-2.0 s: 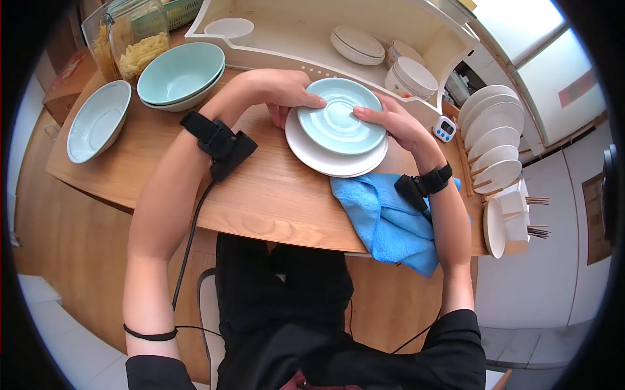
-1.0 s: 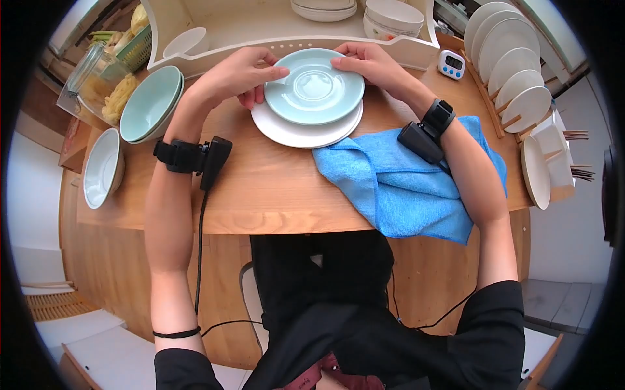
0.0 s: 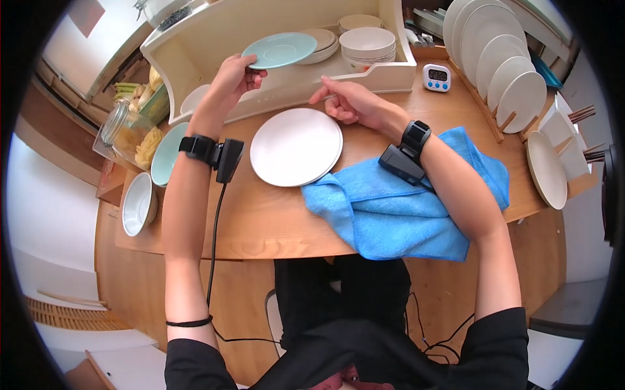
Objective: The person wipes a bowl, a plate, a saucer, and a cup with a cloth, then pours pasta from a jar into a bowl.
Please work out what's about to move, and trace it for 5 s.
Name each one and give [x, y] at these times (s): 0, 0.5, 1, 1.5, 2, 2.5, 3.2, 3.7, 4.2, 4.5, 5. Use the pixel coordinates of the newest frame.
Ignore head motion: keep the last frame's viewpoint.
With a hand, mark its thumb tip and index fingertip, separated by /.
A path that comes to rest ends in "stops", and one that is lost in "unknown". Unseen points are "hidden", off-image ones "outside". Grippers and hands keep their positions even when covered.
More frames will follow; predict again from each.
light blue saucer: [279, 50] [305, 39] stops
white plate: [295, 147] [295, 147] [295, 147] [295, 147] [295, 147] [295, 147] [295, 147] [294, 147] [291, 147] [280, 137] [281, 35]
left hand: [254, 55]/[261, 61] [280, 43]/[289, 47] [291, 40]/[295, 48] [298, 44]/[299, 48] [299, 46]/[294, 42] [293, 53]/[294, 45] [270, 73]/[278, 75] [268, 150]/[260, 145] [260, 147]/[257, 144] [243, 130]/[247, 131] [256, 46]/[256, 54]
right hand: [324, 77]/[312, 104] [322, 81]/[313, 110] [319, 84]/[313, 110] [317, 92]/[313, 110] [318, 95]/[312, 109] [318, 95]/[312, 109] [317, 99]/[313, 110] stops

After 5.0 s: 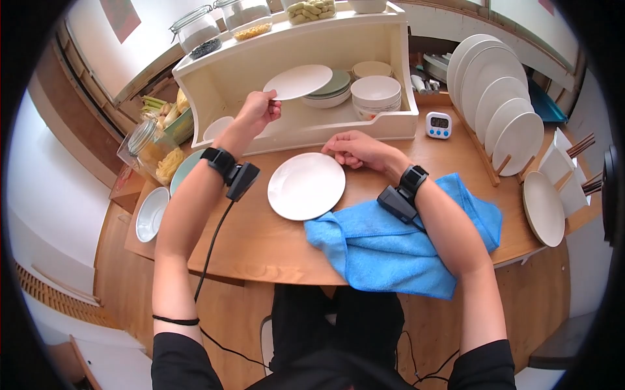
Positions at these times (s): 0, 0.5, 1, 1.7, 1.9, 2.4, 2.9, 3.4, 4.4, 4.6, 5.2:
white plate: [298, 82] [320, 76] [320, 79] [316, 77] [316, 77] [316, 77] [316, 77] [316, 77] hidden hidden hidden
white plate: [307, 186] [307, 186] [307, 186] [307, 186] [307, 186] [308, 185] [294, 159] [308, 80] [322, 78] stops
left hand: [276, 89]/[275, 96] [304, 81]/[307, 87] [309, 86]/[313, 93] [298, 92]/[301, 93] [293, 125]/[298, 126] [279, 185]/[276, 182] [260, 158]/[262, 158] [289, 85]/[293, 90] [313, 91]/[305, 89] [295, 103]/[286, 97] [169, 176]/[172, 179]

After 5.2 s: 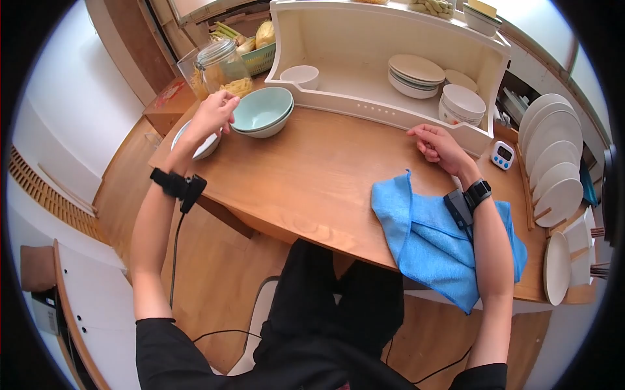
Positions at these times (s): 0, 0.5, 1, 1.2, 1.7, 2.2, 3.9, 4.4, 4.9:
stack of two pale green bowls: [262, 112] [262, 112] [279, 115] [303, 120] [360, 134] [375, 138] stops
blue cloth: [439, 239] [439, 239] [439, 239] [439, 239] [439, 239] [439, 239] [439, 235] [458, 229] [477, 223]
clip-top glass pasta jar: [226, 71] [226, 71] [226, 71] [226, 71] [226, 71] [226, 71] [230, 80] [248, 87] [267, 95]
left hand: [239, 99]/[239, 104] [243, 118]/[227, 129] [255, 120]/[245, 126] [274, 123]/[264, 134] [329, 128]/[314, 141] [369, 106]/[345, 107] [239, 46]/[227, 43] unknown
right hand: [417, 131]/[409, 136] [418, 129]/[411, 135] [417, 129]/[408, 134] [418, 130]/[409, 134] [418, 129]/[409, 133] [418, 127]/[413, 133] [418, 235]/[420, 218] unknown

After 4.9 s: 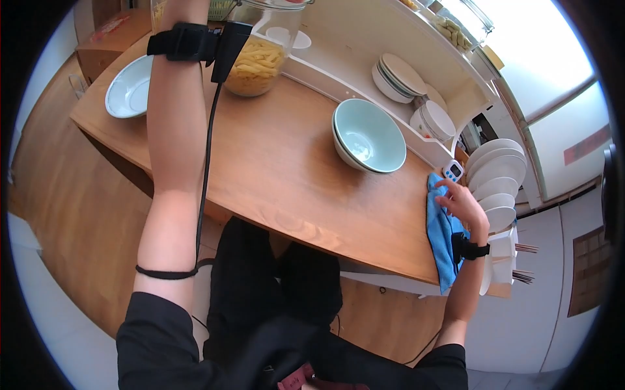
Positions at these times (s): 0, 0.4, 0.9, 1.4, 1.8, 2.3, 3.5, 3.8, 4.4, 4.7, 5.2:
blue cloth: [443, 232] [473, 251] stops
clip-top glass pasta jar: [261, 51] [308, 64] stops
left hand: [314, 4]/outside [358, 31]/[344, 3] [355, 30]/[346, 3] [341, 18]/outside [337, 12]/outside [345, 13]/[321, 3] outside/[300, 2] outside/[293, 5] outside/[289, 6] outside/[299, 9] outside/[311, 4]
right hand: [440, 196]/[440, 186] [433, 130]/[428, 121] [375, 8]/[362, 32] [368, 9]/[360, 31] outside [303, 16]/outside [306, 13]/outside [306, 10]/outside outside outside outside

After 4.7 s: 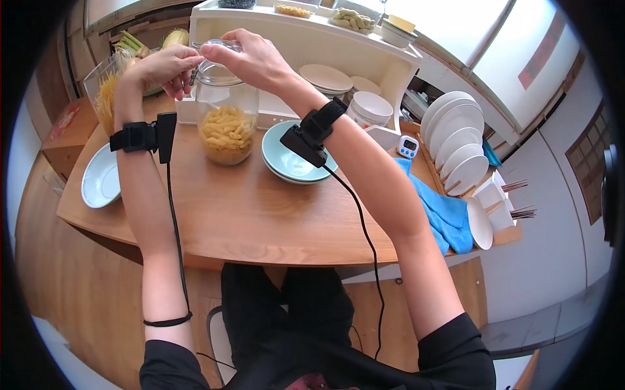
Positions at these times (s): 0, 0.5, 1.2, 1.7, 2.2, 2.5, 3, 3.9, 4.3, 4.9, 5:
clip-top glass pasta jar: [228, 111] [228, 110] [236, 111] [236, 113] [246, 111] [250, 111] [252, 105] [262, 95] [259, 97] [258, 95] [244, 94]
left hand: [202, 54]/[199, 69] [207, 52]/[206, 60] [231, 96]/[218, 70] [236, 120]/[208, 80] [252, 131]/[204, 69] [254, 133]/[223, 71] [256, 141]/[238, 68] [253, 131]/[300, 83] [254, 131]/[304, 93] [254, 126]/[308, 101] unknown
right hand: [207, 52]/[231, 39] [273, 13]/[254, 21] [283, 20]/[272, 27] [308, 45]/[289, 51] [313, 76]/[299, 82] [319, 76]/[304, 78] [321, 79]/[308, 82] [326, 87]/[315, 94] [325, 90]/[313, 95] [323, 95]/[312, 98] [323, 95]/[312, 98]

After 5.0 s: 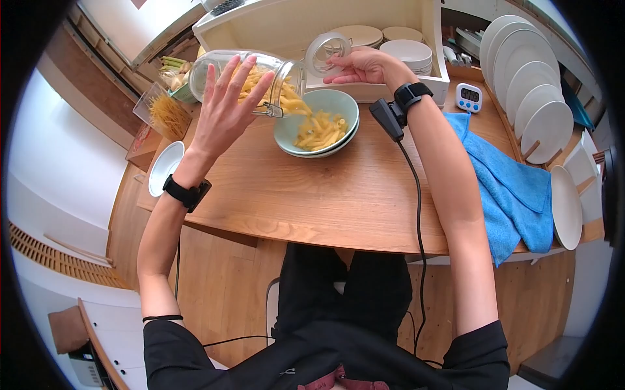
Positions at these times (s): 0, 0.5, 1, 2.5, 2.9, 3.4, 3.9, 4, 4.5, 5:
clip-top glass pasta jar: [248, 83] [247, 80] [248, 79] [240, 91] [219, 109] [199, 118] [202, 117] [202, 117] [210, 116] [227, 114]
right hand: [330, 57]/[326, 64] [331, 57]/[326, 63] [333, 57]/[328, 64] [307, 27]/[306, 39] [261, 32]/[266, 40] [273, 60]/[278, 52] [341, 98]/[347, 91] [340, 101]/[344, 94] [342, 101]/[343, 96] [348, 101]/[347, 95]

